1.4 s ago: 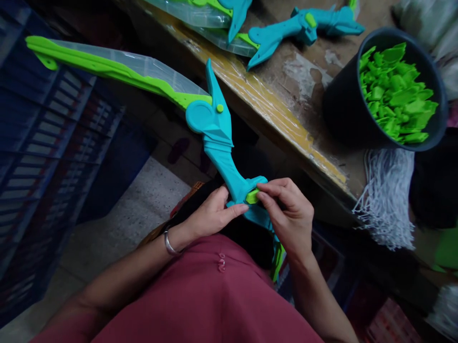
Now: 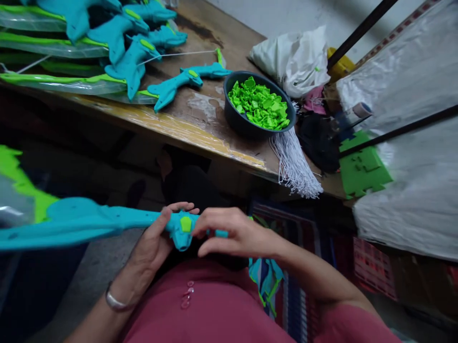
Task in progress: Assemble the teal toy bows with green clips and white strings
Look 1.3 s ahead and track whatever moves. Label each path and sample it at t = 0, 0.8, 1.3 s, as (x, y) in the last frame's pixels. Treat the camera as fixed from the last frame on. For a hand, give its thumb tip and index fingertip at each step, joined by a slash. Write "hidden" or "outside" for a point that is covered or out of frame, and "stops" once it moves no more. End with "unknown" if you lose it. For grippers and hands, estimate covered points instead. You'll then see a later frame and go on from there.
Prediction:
teal toy bow with green limbs: (172, 222) (164, 225) (155, 226)
small green plastic clip: (186, 224) (175, 235) (163, 242)
white string: hidden (278, 171) (187, 243)
left hand: (168, 205)/(186, 205) (169, 218)/(184, 204) (158, 230)/(181, 206)
right hand: (199, 238)/(199, 228) (276, 160)/(273, 162) (209, 252)/(220, 260)

